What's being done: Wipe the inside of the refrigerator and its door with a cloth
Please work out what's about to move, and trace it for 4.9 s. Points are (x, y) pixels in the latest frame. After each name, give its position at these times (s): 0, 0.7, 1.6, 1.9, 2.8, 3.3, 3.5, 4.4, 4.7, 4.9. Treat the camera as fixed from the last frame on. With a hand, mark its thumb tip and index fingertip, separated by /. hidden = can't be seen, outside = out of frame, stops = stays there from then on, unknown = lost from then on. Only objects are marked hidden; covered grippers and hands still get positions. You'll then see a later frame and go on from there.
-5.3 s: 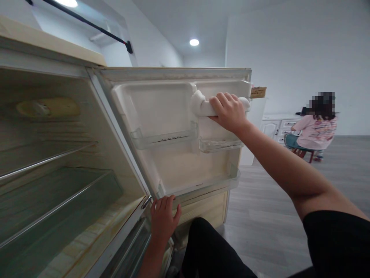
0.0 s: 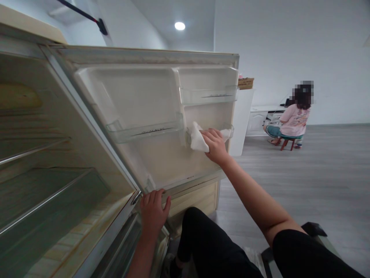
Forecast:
white cloth: (201, 137) (211, 133) (220, 134) (217, 131) (208, 132) (231, 136) (229, 145) (218, 159) (195, 177) (198, 180)
left hand: (169, 196)/(165, 192) (169, 195)/(165, 191) (168, 196)/(165, 191) (168, 195)/(165, 191) (165, 199)/(162, 195) (165, 199)/(162, 195) (166, 198)/(163, 194) (164, 200)/(162, 196) stops
right hand: (202, 143)/(196, 137) (208, 143)/(206, 128) (213, 124)/(213, 128) (215, 125)/(213, 124) (200, 156)/(190, 145) (215, 148)/(221, 130) (231, 142)/(236, 133) (234, 145)/(229, 141) (208, 149)/(200, 151) (205, 154)/(199, 160)

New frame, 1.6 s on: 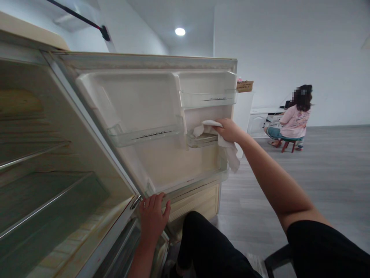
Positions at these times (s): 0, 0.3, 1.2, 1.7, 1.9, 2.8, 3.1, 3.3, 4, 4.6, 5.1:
white cloth: (221, 137) (217, 134) (209, 136) (231, 140) (230, 149) (218, 163) (195, 182) (198, 184) (194, 133) (194, 127) (205, 127)
cream refrigerator door: (170, 123) (170, 123) (169, 127) (169, 128) (168, 129) (173, 129) (174, 129) (174, 128) (176, 128) stops
left hand: (168, 200)/(165, 196) (168, 200)/(165, 195) (165, 204)/(162, 200) (165, 204)/(162, 200) (165, 203)/(163, 199) (164, 205)/(162, 200) (163, 206)/(162, 201) (162, 207)/(161, 202) stops
right hand: (213, 128)/(213, 132) (216, 128)/(213, 128) (200, 159)/(190, 149) (216, 151)/(221, 134) (231, 146)/(237, 136) (235, 148)/(229, 144) (208, 153)/(200, 155) (206, 158)/(199, 164) (203, 146)/(196, 141) (194, 135)/(196, 135) (210, 130)/(211, 133)

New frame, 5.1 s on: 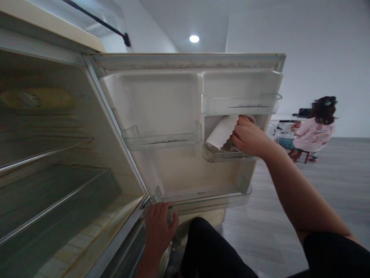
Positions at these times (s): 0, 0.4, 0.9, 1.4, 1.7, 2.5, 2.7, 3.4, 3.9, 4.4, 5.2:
white cloth: (224, 131) (233, 130) (233, 131) (223, 132) (213, 129) (213, 130) (211, 131) (215, 126) stops
right hand: (230, 134)/(230, 138) (235, 135)/(232, 135) (236, 137)/(235, 140) (227, 136)/(227, 139) (211, 132)/(209, 132) (212, 132)/(210, 132) (209, 136)/(207, 135) (216, 131)/(217, 125) (211, 133)/(214, 127) stops

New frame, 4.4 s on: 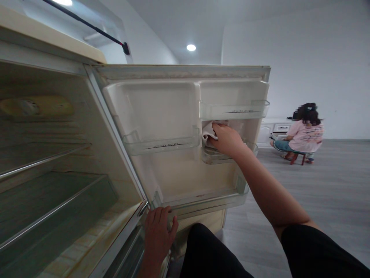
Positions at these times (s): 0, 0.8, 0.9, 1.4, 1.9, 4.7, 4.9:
white cloth: (211, 132) (211, 133) (211, 133) (210, 134) (226, 135) hidden (179, 160)
right hand: (208, 137)/(211, 131) (209, 137)/(212, 132) (208, 138)/(211, 132) (208, 138)/(208, 136) (227, 135)/(228, 130) unknown

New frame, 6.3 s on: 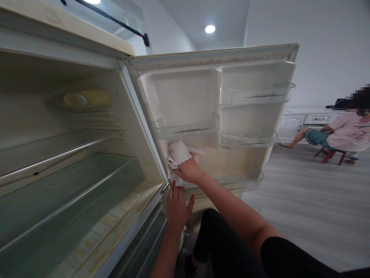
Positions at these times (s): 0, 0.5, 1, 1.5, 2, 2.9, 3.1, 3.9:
white cloth: (180, 154) (186, 169) (220, 166) (247, 153) (223, 156) (205, 168) (187, 170) (187, 151)
right hand: (172, 168)/(172, 160) (184, 176)/(181, 172) (219, 171)/(218, 170) (237, 157)/(240, 150) (219, 163)/(219, 151) (208, 170)/(205, 162) (190, 172)/(183, 164) (189, 160)/(186, 143)

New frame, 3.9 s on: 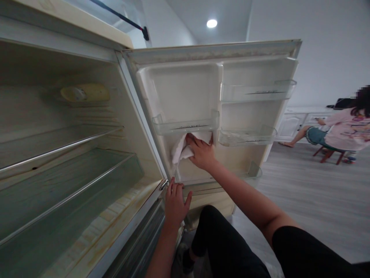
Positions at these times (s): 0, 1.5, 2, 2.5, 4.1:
white cloth: (186, 148) (232, 154) (216, 158) (229, 159) (228, 172)
right hand: (188, 157)/(185, 140) (231, 150)/(231, 149) (228, 158)/(223, 151) (236, 158)/(236, 147) (228, 170)/(230, 172)

